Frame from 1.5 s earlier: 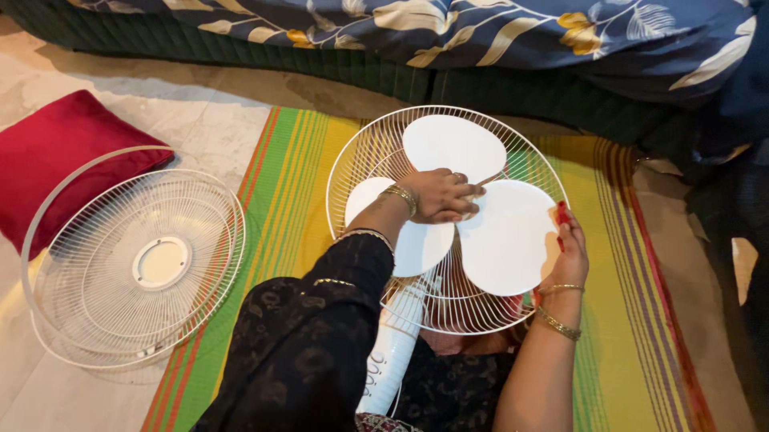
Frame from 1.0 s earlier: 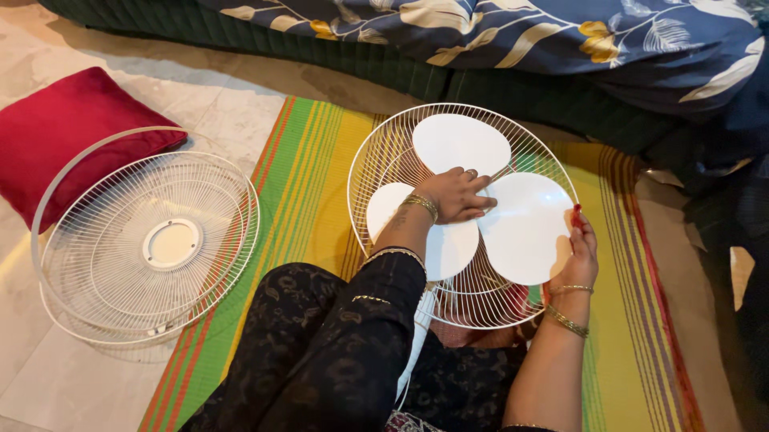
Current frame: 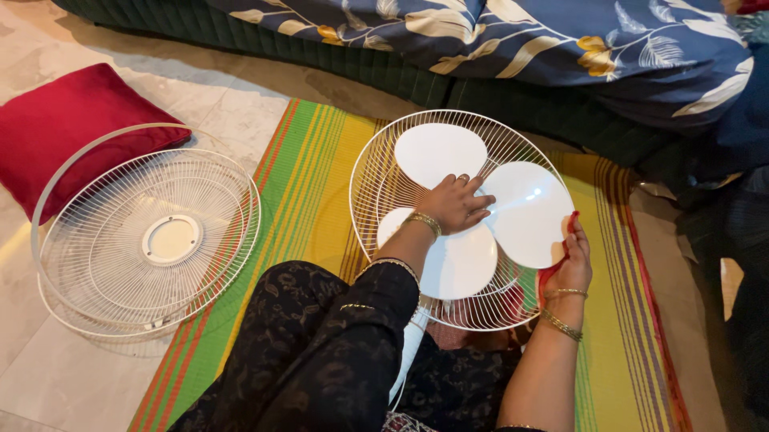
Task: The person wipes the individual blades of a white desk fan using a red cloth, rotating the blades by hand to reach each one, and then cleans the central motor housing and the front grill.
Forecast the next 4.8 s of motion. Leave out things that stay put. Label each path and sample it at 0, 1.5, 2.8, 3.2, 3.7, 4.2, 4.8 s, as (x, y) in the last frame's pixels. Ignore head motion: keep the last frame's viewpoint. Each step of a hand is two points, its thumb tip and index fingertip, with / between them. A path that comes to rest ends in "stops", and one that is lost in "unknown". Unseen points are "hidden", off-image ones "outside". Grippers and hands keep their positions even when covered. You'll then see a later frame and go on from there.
white desk fan: (464, 210) (471, 200) (473, 206) (473, 203) (473, 197) (473, 199) (477, 208)
red cloth: (571, 226) (492, 252) (490, 226) (513, 229) (560, 227) stops
left hand: (487, 213)/(491, 200) (492, 202)/(498, 188) (491, 207)/(496, 195) (489, 200)/(490, 189) (488, 190)/(477, 174) (495, 205)/(495, 182) (489, 223)/(498, 194)
right hand: (571, 236)/(573, 218) (491, 234)/(477, 228) (495, 232)/(492, 220) (522, 237)/(515, 232) (563, 234)/(563, 227) (561, 236)/(560, 232) (562, 238)/(562, 235)

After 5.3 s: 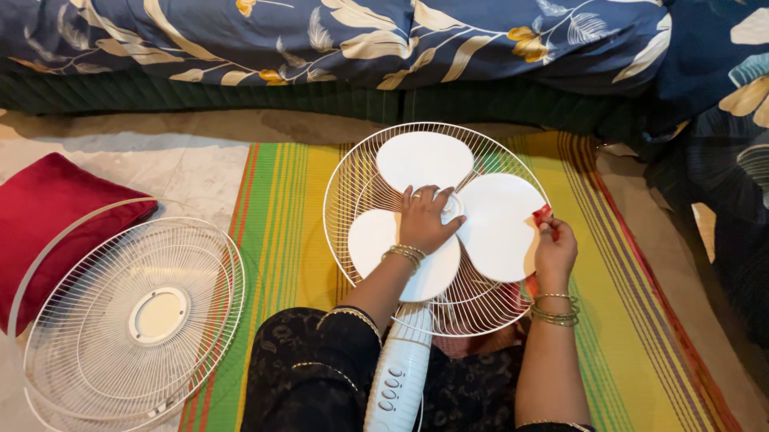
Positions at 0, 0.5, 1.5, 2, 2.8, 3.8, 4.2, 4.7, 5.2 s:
white desk fan: (442, 216) (439, 214) (438, 213) (438, 212) (443, 212) (444, 213) (447, 218) (450, 218) (469, 224)
red cloth: (542, 216) (536, 223) (525, 285) (528, 250) (528, 273) (528, 285) (534, 297) (544, 304) (570, 319)
left hand: (462, 219)/(450, 189) (465, 210)/(440, 188) (449, 208)/(449, 190) (449, 210)/(450, 199) (456, 211)/(449, 191) (458, 211)/(448, 190) (460, 214)/(450, 194) (462, 219)/(452, 197) (485, 231)/(474, 204)
right hand: (544, 224)/(544, 221) (529, 229)/(533, 227) (462, 227)/(465, 216) (472, 177)/(477, 170) (470, 203)/(480, 196) (467, 222)/(484, 216) (475, 232)/(492, 231) (498, 239)/(516, 239) (539, 261)/(546, 263)

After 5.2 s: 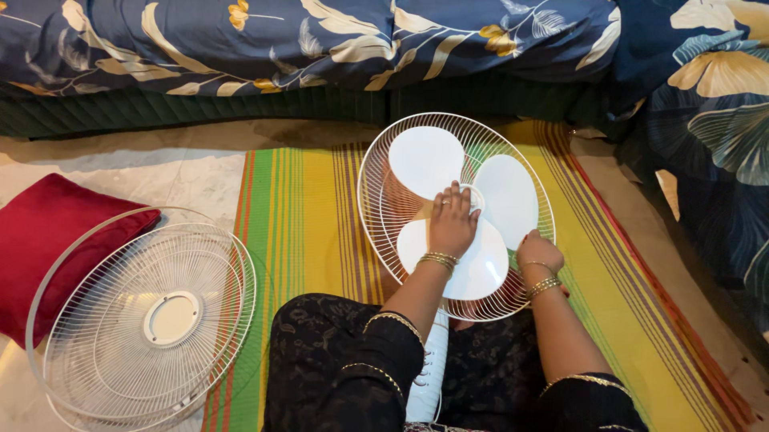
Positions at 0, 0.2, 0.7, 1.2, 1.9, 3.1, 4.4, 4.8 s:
white desk fan: (461, 206) (467, 208) (450, 207) (420, 200) (409, 196) (441, 200) stops
red cloth: (561, 289) (525, 251) (533, 240) (505, 280) (480, 282) (515, 288) (521, 290) (514, 291)
left hand: (477, 211)/(464, 188) (484, 213)/(470, 189) (467, 211)/(448, 187) (415, 227)/(409, 198) (405, 227)/(404, 200) (419, 246)/(419, 212) (424, 244)/(424, 210) (325, 208)/(322, 201)
right hand: (528, 239)/(534, 240) (526, 249)/(532, 251) (529, 240)/(540, 237) (451, 252)/(452, 248) (417, 263)/(416, 257) (444, 257)/(446, 247) (427, 272)/(428, 268) (435, 238)/(437, 229)

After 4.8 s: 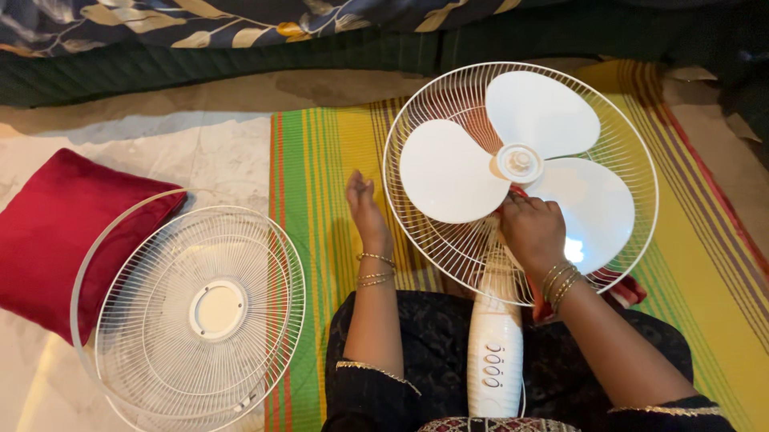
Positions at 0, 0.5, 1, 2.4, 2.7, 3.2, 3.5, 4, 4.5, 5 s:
white desk fan: (518, 170) (520, 167) (516, 166) (507, 195) (503, 192) (513, 192) (514, 185) (501, 178) stops
red cloth: (607, 288) (607, 284) (603, 280) (552, 289) (565, 291) (577, 290) (589, 290) (566, 248) (584, 234) (569, 246)
left hand: (368, 180)/(362, 170) (397, 178)/(412, 172) (398, 201)/(415, 192) (428, 288)/(417, 253) (425, 282)/(410, 250) (431, 271)/(371, 250) (422, 259)/(385, 220) (439, 220)/(405, 187) (444, 231)/(427, 217) (449, 235)/(434, 227)
right hand: (503, 219)/(506, 208) (453, 222)/(459, 194) (438, 238)/(436, 222) (461, 308)/(448, 272) (468, 305)/(469, 267) (494, 277)/(494, 267) (503, 295)/(497, 289) (590, 230)/(577, 217) (580, 228)/(575, 207) (556, 237)/(563, 223)

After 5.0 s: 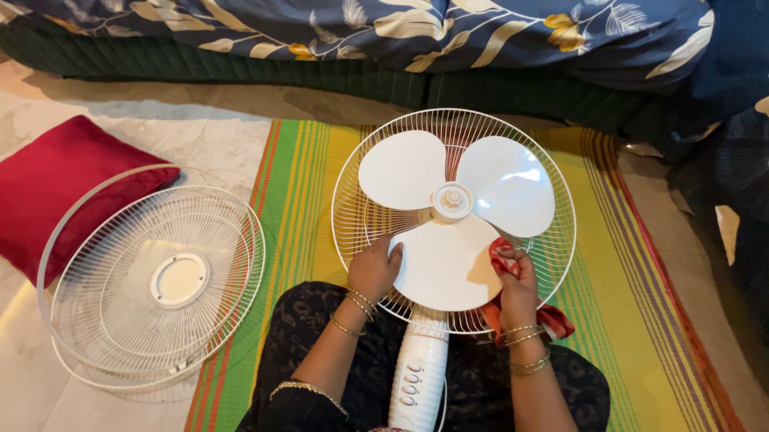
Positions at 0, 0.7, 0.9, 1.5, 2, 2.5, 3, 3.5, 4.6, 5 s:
white desk fan: (452, 208) (434, 204) (438, 205) (440, 205) (436, 204) (450, 206) (457, 208) (458, 208) (451, 209) (452, 209)
red cloth: (505, 274) (486, 273) (487, 271) (514, 302) (514, 305) (522, 300) (531, 302) (532, 300) (527, 299) (525, 304)
left hand: (402, 247)/(391, 239) (394, 250)/(384, 239) (393, 248)/(384, 237) (381, 242)/(376, 237) (404, 259)/(385, 265) (429, 297)/(408, 279) (439, 300)/(414, 281) (527, 223)/(525, 200) (530, 211)/(503, 210) (529, 194)/(504, 201)
right hand: (495, 265)/(502, 253) (467, 211)/(466, 203) (462, 214)/(468, 210) (482, 232)/(487, 237) (499, 238)/(505, 236) (521, 251)/(537, 240) (529, 258)/(548, 247) (536, 260)/(555, 249) (538, 258)/(554, 248) (543, 259)/(560, 248)

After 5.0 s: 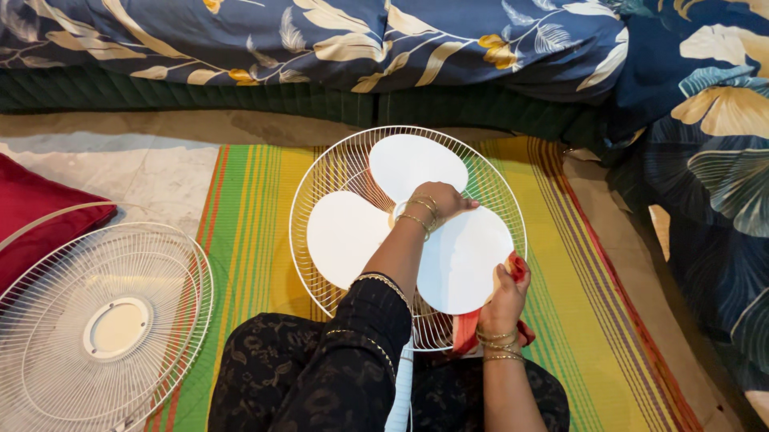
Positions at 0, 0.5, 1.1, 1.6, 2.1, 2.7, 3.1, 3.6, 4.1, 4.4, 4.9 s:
red cloth: (487, 312) (479, 314) (476, 308) (471, 298) (477, 282) (441, 242) (455, 244) (473, 243) (483, 240) (482, 239) (463, 237)
left hand: (481, 205)/(459, 213) (469, 188)/(449, 203) (455, 171)/(442, 192) (424, 169)/(425, 182) (454, 200)/(446, 164) (451, 194)/(443, 186) (460, 195)/(449, 192) (437, 184)/(426, 181) (424, 174)/(414, 172) (437, 187)/(426, 181) (439, 235)/(442, 216)
right hand: (500, 267)/(515, 254) (499, 268)/(514, 257) (494, 268)/(509, 256) (479, 267)/(487, 253) (497, 258)/(483, 240) (450, 238)/(441, 233) (464, 252)/(455, 244) (481, 250)/(472, 244) (487, 242)/(483, 238) (487, 241)/(484, 237) (468, 243)/(461, 238)

